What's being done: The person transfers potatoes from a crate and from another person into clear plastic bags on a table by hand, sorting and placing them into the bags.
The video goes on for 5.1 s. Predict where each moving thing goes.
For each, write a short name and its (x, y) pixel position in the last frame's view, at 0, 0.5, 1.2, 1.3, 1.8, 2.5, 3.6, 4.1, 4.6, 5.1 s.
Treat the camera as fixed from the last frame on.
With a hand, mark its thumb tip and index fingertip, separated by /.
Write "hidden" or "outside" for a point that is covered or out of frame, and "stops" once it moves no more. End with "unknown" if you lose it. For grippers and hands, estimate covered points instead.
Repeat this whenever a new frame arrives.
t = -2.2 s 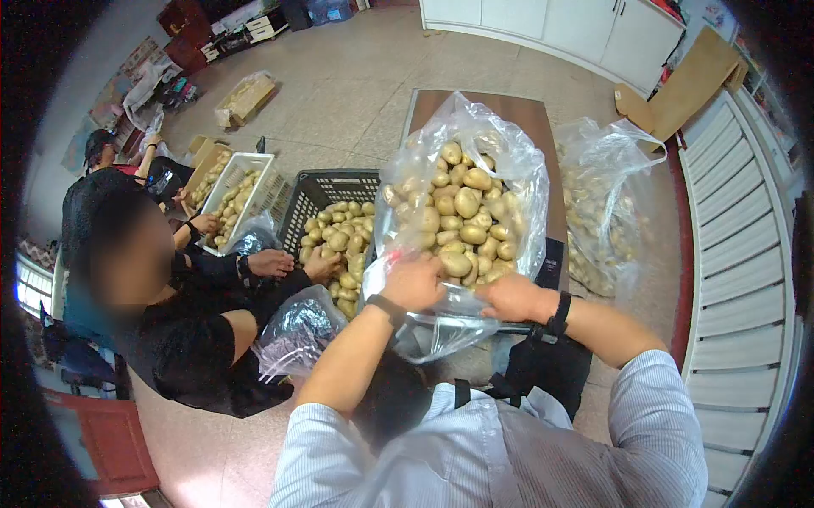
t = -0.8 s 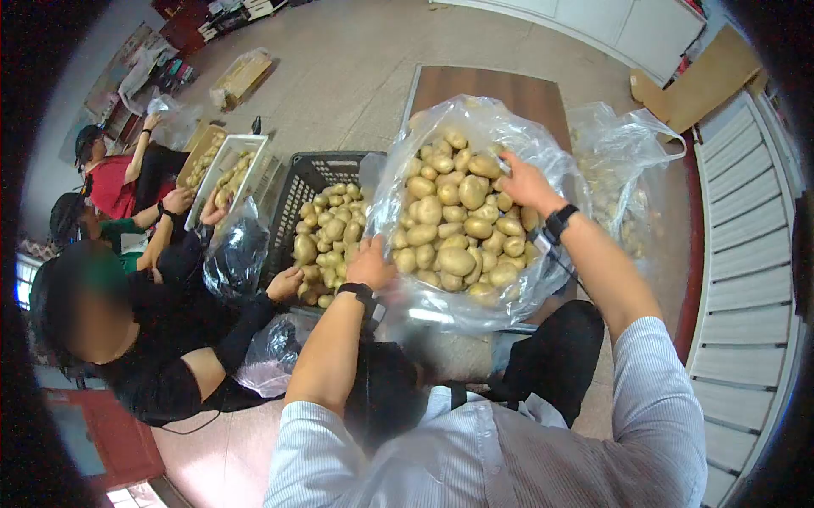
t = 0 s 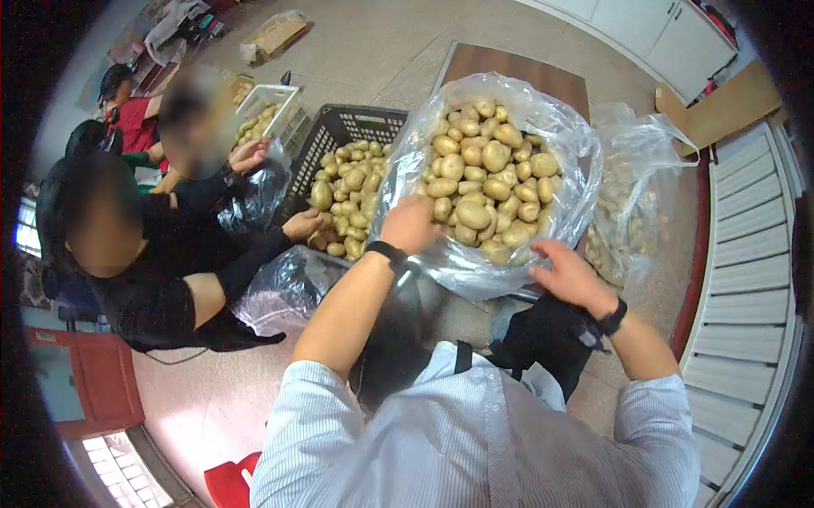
large round potato: (473, 215) (473, 215) (473, 215) (473, 215) (459, 210) (440, 214) (358, 201) (343, 210) hidden hidden
long potato: hidden hidden hidden hidden hidden hidden hidden hidden (470, 223) (442, 213)
left hand: (435, 230)/(426, 212) (447, 270)/(449, 255) (459, 267)/(452, 256) (462, 251)/(456, 243) (411, 194)/(414, 199) (421, 195)/(425, 205) (348, 189)/(357, 190) (348, 211)/(340, 207) (359, 203)/(354, 201) (405, 192)/(407, 194)
right hand: (535, 271)/(536, 247) (499, 282)/(497, 247) (489, 262)/(499, 238) (483, 242)/(492, 214) (460, 229)/(457, 201) (446, 199)/(438, 211) (466, 244)/(462, 223) (467, 236)/(462, 224) (474, 234)/(475, 211) (454, 209)/(448, 208)

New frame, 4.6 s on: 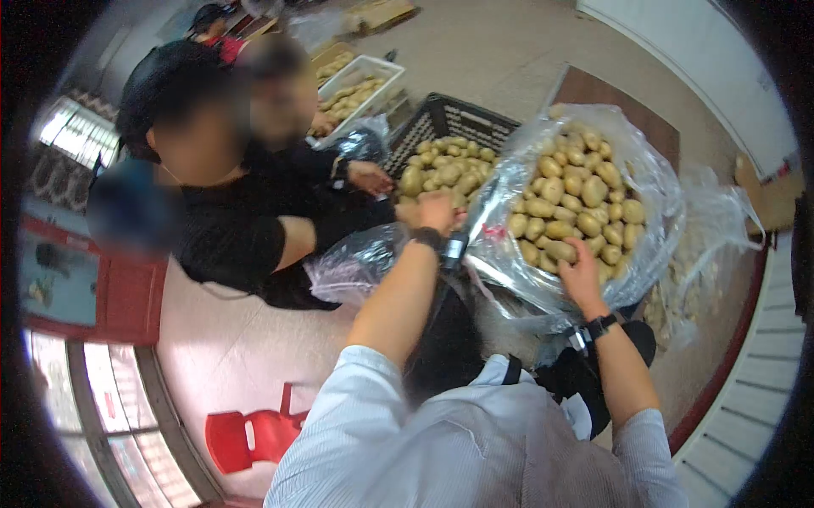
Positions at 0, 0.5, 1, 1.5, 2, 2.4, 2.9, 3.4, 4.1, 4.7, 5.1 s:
long potato: (561, 251) (543, 236) (530, 248) (487, 207) hidden hidden hidden hidden hidden hidden hidden
oval yellow potato: hidden hidden hidden hidden hidden hidden hidden (577, 272) (549, 254) (533, 232) (481, 199)
left hand: (457, 201)/(451, 197) (514, 206)/(512, 207) (538, 237)/(535, 236) (489, 197)/(493, 196) (453, 194)/(452, 192) (445, 197)/(442, 193) (445, 197)/(443, 192) (501, 199)/(497, 193) (549, 254)/(551, 239) (539, 228)/(536, 227) (475, 182)/(480, 190)
right hand: (562, 263)/(568, 241) (556, 235)/(550, 232) (547, 231)/(533, 239) (569, 274)/(575, 262) (561, 284)/(575, 273) (562, 283)/(578, 273) (569, 297)/(578, 276) (571, 279)/(585, 258) (565, 251)/(547, 255) (561, 261)/(561, 263) (574, 266)/(589, 247)

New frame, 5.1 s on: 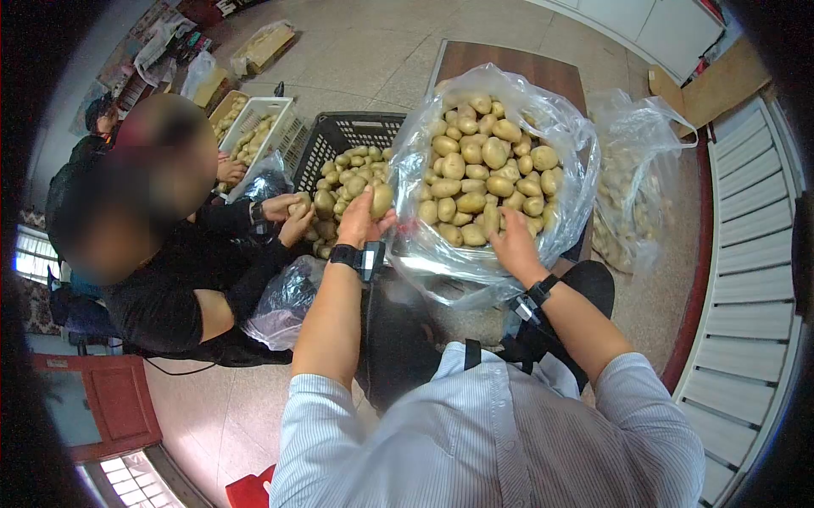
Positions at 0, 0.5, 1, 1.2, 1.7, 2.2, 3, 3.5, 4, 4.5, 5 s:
oval yellow potato: (380, 201) (360, 210) hidden hidden hidden hidden hidden hidden hidden hidden hidden
slender potato: (491, 220) (487, 219) (477, 230) (479, 231) (461, 226) (443, 239) (373, 204) (357, 209) hidden hidden hidden
oblong yellow potato: hidden hidden hidden hidden hidden hidden hidden hidden (480, 222) (475, 239) (470, 245)
left hand: (368, 187)/(379, 192) (361, 205)/(358, 204) (366, 226)/(351, 227) (370, 206)/(368, 210) (423, 210)/(422, 206) (448, 242)/(453, 231) (361, 197)/(366, 192) (351, 204)/(354, 201) (351, 205)/(352, 204) (353, 221)/(345, 221) (398, 199)/(396, 196)
right hand: (494, 232)/(503, 208) (488, 237)/(490, 209) (486, 242)/(481, 219) (485, 241)/(482, 217) (464, 231)/(464, 228) (454, 227)/(450, 249) (478, 227)/(472, 204) (479, 223)/(467, 203) (475, 232)/(480, 213) (468, 245)/(470, 237) (464, 248)/(467, 244)

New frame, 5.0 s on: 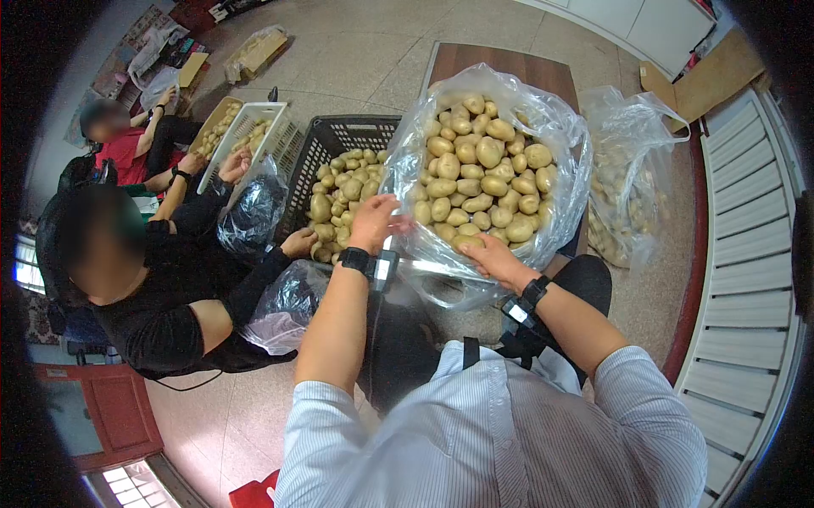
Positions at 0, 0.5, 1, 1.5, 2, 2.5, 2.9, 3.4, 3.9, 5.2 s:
oblong yellow potato: (467, 244) (458, 236) (439, 232) (408, 208) (360, 212) hidden hidden hidden hidden hidden
small oval potato: hidden hidden hidden hidden (508, 233) (504, 234) (495, 235) (426, 225) (409, 213) (398, 213)
left hand: (394, 199)/(392, 197) (449, 232)/(450, 223) (447, 239)/(448, 226) (402, 203)/(404, 200) (351, 204)/(355, 202) (355, 226)/(345, 220) (361, 222)/(348, 222) (423, 204)/(433, 210) (405, 194)/(413, 202) (391, 196)/(401, 204)
right hand: (461, 247)/(464, 243) (455, 228)/(455, 240) (459, 225)/(458, 248) (502, 224)/(504, 214) (512, 239)/(513, 220) (512, 243)/(510, 225) (493, 244)/(501, 224) (432, 213)/(437, 210) unknown

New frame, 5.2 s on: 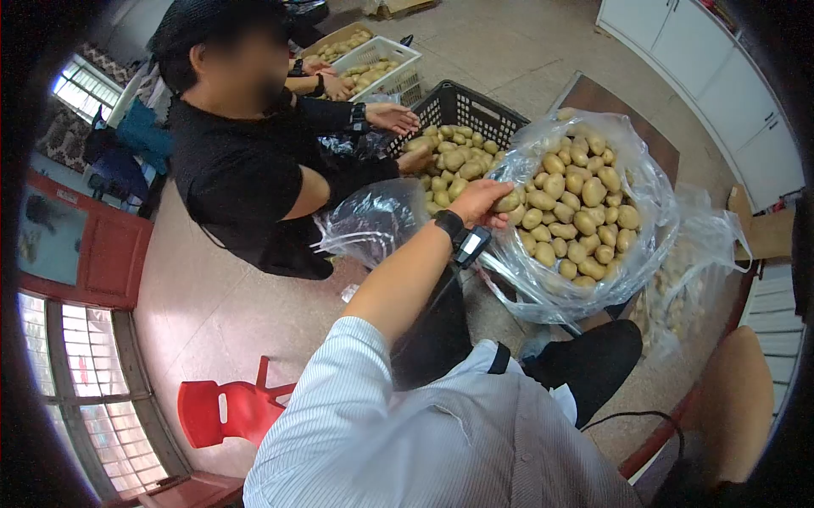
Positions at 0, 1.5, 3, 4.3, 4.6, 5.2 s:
small oval potato: (506, 202) (445, 179) hidden hidden hidden hidden
left hand: (509, 184)/(511, 195) (452, 185)/(437, 184) (431, 177)/(434, 183) (468, 176)/(465, 172) (470, 179)/(472, 177) (478, 180)/(475, 177)

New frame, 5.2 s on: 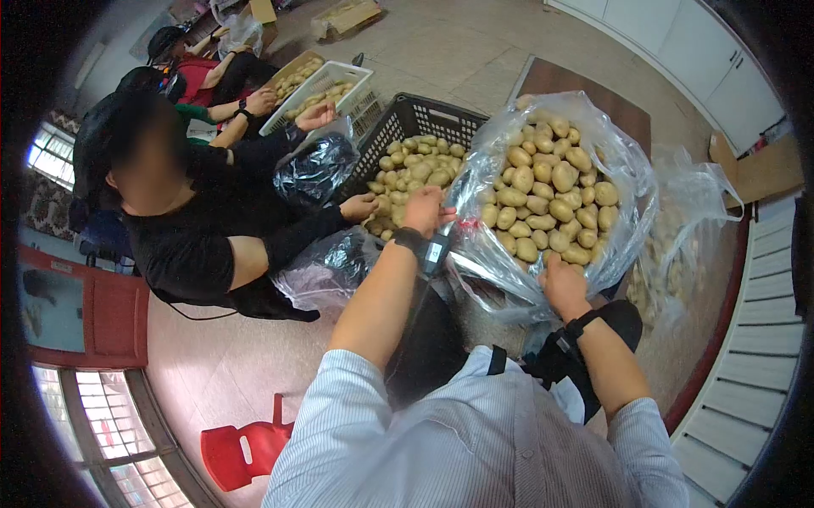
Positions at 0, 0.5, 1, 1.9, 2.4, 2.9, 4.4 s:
round yellow potato: hidden (555, 259) (502, 240) (450, 201) (419, 196) hidden hidden
left hand: (442, 191)/(439, 188) (464, 192)/(462, 193) (506, 218)/(504, 225) (447, 189)/(452, 191) (420, 201)/(420, 193) (422, 211)/(408, 212) (502, 221)/(503, 226)
right hand: (542, 278)/(553, 265) (551, 262)/(560, 250) (509, 237)/(504, 230) (552, 260)/(562, 236) (544, 266)/(558, 240) (544, 263)/(551, 246) (510, 249)/(516, 228)

